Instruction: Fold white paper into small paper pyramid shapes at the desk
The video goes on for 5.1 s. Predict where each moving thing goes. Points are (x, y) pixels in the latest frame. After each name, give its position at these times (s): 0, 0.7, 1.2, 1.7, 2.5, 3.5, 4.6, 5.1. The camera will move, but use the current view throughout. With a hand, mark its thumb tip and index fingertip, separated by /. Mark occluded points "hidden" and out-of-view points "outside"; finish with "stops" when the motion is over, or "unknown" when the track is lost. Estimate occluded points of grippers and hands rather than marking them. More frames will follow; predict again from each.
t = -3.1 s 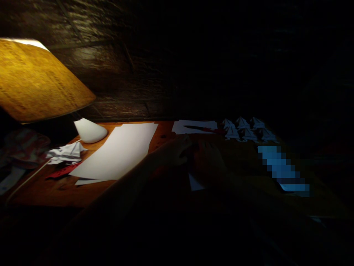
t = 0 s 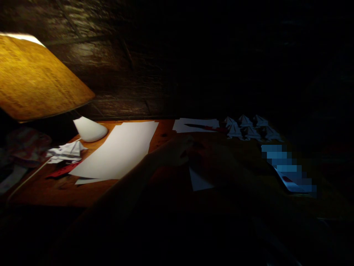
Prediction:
partly folded white paper sheet: (198, 177) (197, 176) (198, 177) (199, 175) (199, 172) (202, 167) (202, 170) (202, 170)
left hand: (188, 156)/(196, 148) (182, 152)/(191, 142) (185, 151)/(196, 144) (184, 150)/(195, 144) (182, 146)/(185, 139) (187, 154)/(185, 140) (189, 156)/(196, 148) (189, 156)/(196, 148)
right hand: (194, 153)/(191, 151) (198, 159)/(197, 160) (201, 158)/(194, 156) (200, 160)/(196, 158) (197, 160)/(191, 157) (208, 153)/(202, 154) (203, 153)/(201, 151) unknown

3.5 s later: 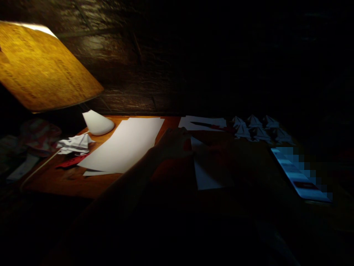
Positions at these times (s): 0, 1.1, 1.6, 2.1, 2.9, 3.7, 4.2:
partly folded white paper sheet: (207, 166) (208, 169) (207, 169) (208, 168) (208, 165) (209, 163) (215, 166)
left hand: (192, 152)/(191, 138) (195, 154)/(202, 147) (195, 154)/(202, 146) (196, 155)/(202, 144) (194, 154)/(191, 137) (195, 152)/(188, 138) (204, 162)/(206, 143)

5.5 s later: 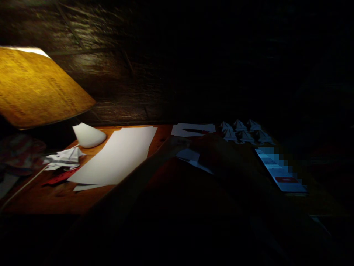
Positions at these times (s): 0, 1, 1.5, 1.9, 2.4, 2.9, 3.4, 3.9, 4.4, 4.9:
partly folded white paper sheet: (195, 159) (191, 165) (189, 166) (188, 167) (188, 169) (192, 172) (194, 171) (194, 171) (200, 173) (197, 172)
left hand: (193, 145)/(192, 144) (194, 153)/(196, 147) (190, 153)/(187, 152) (188, 154)/(184, 153) (185, 156)/(190, 147) (187, 160)/(205, 149) (193, 161)/(199, 141) (191, 153)/(195, 146) (192, 158)/(191, 154) (190, 156)/(193, 151)
right hand: (202, 152)/(188, 146) (208, 143)/(204, 135) (207, 147)/(205, 144) (206, 148)/(204, 145) (208, 149)/(206, 148) (212, 145)/(207, 145) (210, 145)/(206, 145) (210, 147)/(207, 146) (209, 146)/(208, 145) (211, 145)/(210, 144)

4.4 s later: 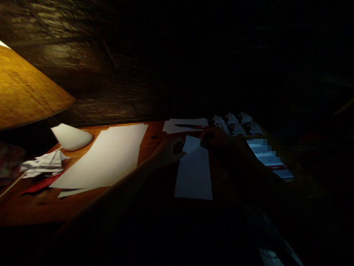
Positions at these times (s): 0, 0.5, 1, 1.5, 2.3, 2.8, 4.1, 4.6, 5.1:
left hand: (185, 154)/(183, 150) (182, 152)/(186, 147) (180, 154)/(197, 147) (193, 166)/(203, 156) (193, 168)/(205, 162) (194, 168)/(207, 163) (193, 167)/(206, 161) stops

